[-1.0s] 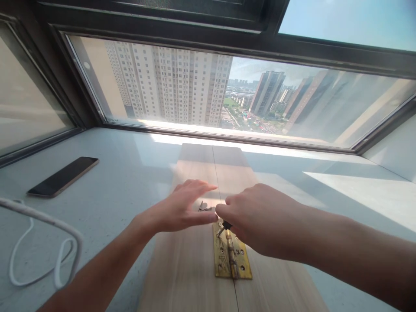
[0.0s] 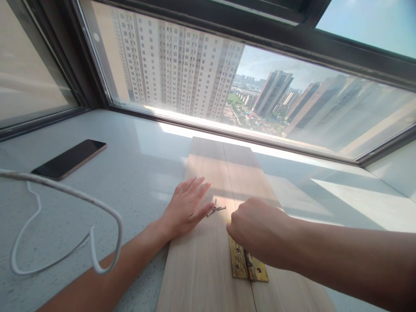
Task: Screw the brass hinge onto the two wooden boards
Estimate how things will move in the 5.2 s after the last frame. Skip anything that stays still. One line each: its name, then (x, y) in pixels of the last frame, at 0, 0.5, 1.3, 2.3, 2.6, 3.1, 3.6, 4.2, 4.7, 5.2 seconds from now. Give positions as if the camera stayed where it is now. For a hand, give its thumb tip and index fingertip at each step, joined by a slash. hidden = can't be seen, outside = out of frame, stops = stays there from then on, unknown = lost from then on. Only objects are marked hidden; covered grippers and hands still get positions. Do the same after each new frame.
left hand: (213, 205)/(211, 184) (212, 201)/(210, 185) (210, 198)/(209, 186) (206, 195)/(209, 191) (206, 194)/(208, 192) (205, 193)/(207, 193) (204, 192)/(207, 194) stops

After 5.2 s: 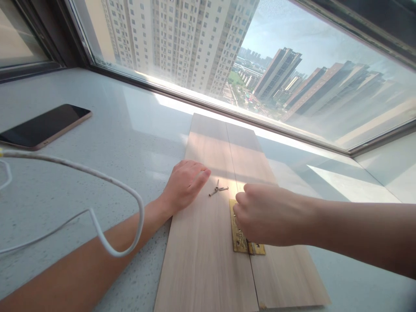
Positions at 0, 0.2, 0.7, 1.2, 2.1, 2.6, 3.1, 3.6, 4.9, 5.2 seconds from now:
black-handled screwdriver: hidden hidden hidden hidden hidden hidden (251, 209) (282, 206) (263, 208) (262, 208)
right hand: (260, 216)/(264, 229) (258, 216)/(260, 227) (264, 216)/(261, 225) (256, 213)/(253, 218) (252, 215)/(250, 219) (261, 212)/(260, 224) (252, 211)/(258, 218) (279, 206)/(276, 214) (274, 209)/(279, 218) (268, 208)/(273, 212)

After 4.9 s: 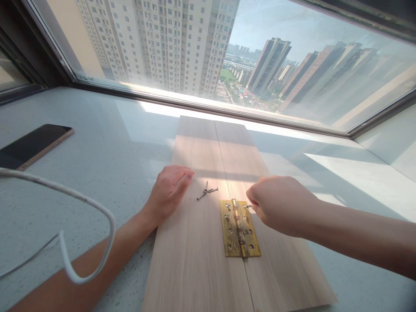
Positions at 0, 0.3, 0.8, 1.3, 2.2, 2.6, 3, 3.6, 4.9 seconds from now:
black-handled screwdriver: (252, 205) (252, 206) (269, 206) (268, 210) (276, 185) (271, 195) (271, 196) (274, 199) (286, 211)
small metal screw: hidden hidden hidden hidden (189, 185) (190, 182) (211, 180) hidden (252, 216)
left hand: (190, 172)/(195, 176) (190, 172)/(195, 176) (190, 172)/(194, 172) (191, 173)/(194, 173) (185, 189)/(181, 190) (191, 186)/(190, 185) (209, 184)/(206, 186) (250, 215)/(252, 220) (245, 216)/(247, 213)
right hand: (264, 206)/(269, 214) (258, 205)/(263, 208) (262, 208)/(266, 215) (261, 210)/(261, 216) (274, 185)/(273, 182) (269, 193)/(267, 193) (270, 193)/(267, 197) (274, 198)/(271, 199) (280, 207)/(276, 212)

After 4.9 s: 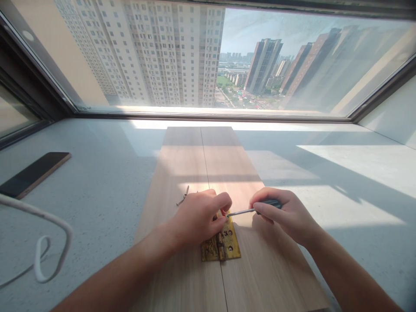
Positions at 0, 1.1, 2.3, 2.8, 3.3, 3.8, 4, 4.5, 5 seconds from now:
black-handled screwdriver: (260, 207) (246, 212) (242, 205) (236, 209) (237, 207) (234, 204) (234, 216) (233, 210) (235, 205)
left hand: (222, 216)/(223, 213) (233, 217)/(234, 220) (233, 211)/(230, 219) (228, 215)/(229, 221) (231, 216)/(229, 224) (231, 212)/(229, 222) (227, 216)/(225, 229) (226, 214)/(221, 225) (229, 212)/(227, 221)
right hand: (252, 204)/(252, 209) (237, 212)/(233, 210) (230, 208)/(254, 214) (231, 212)/(246, 221) (230, 212)/(250, 218) (235, 210)/(240, 212) (227, 216)/(243, 222) (224, 208)/(236, 220) (224, 206)/(241, 214)

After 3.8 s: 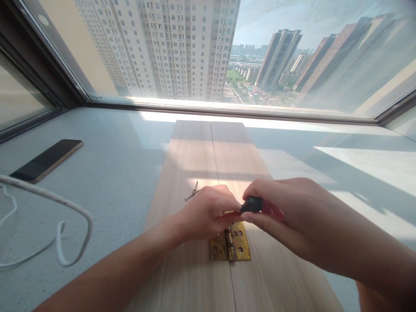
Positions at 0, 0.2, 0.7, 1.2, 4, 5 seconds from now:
black-handled screwdriver: (250, 205) (249, 218) (248, 211) (250, 207) (232, 218) (238, 218)
left hand: (245, 214)/(242, 224) (240, 217)/(237, 230) (239, 215)/(233, 225) (242, 213)/(239, 222) (181, 174)/(185, 172) (178, 175)/(182, 171)
right hand: (251, 212)/(257, 216) (243, 218)/(262, 227) (238, 209)/(253, 223) (239, 207)/(258, 218) (248, 217)/(249, 228) (248, 215)/(254, 228)

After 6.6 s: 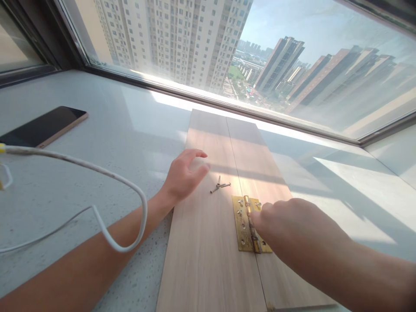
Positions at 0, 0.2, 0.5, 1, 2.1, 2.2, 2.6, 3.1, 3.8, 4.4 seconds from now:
black-handled screwdriver: (265, 217) (264, 217) (276, 219) (271, 218) (263, 216) (262, 216) (272, 216) (267, 216) (260, 217) hidden
left hand: (207, 163)/(208, 157) (208, 164)/(209, 158) (207, 164)/(209, 160) (204, 165)/(207, 161) (203, 165)/(207, 166) stops
right hand: (282, 229)/(275, 238) (283, 216)/(282, 227) (282, 215)/(291, 229) (298, 223)/(292, 232) (284, 223)/(284, 235) (284, 215)/(285, 228) (295, 219)/(282, 222) (286, 228)/(284, 241) (292, 224)/(290, 237) (282, 229)/(276, 238)

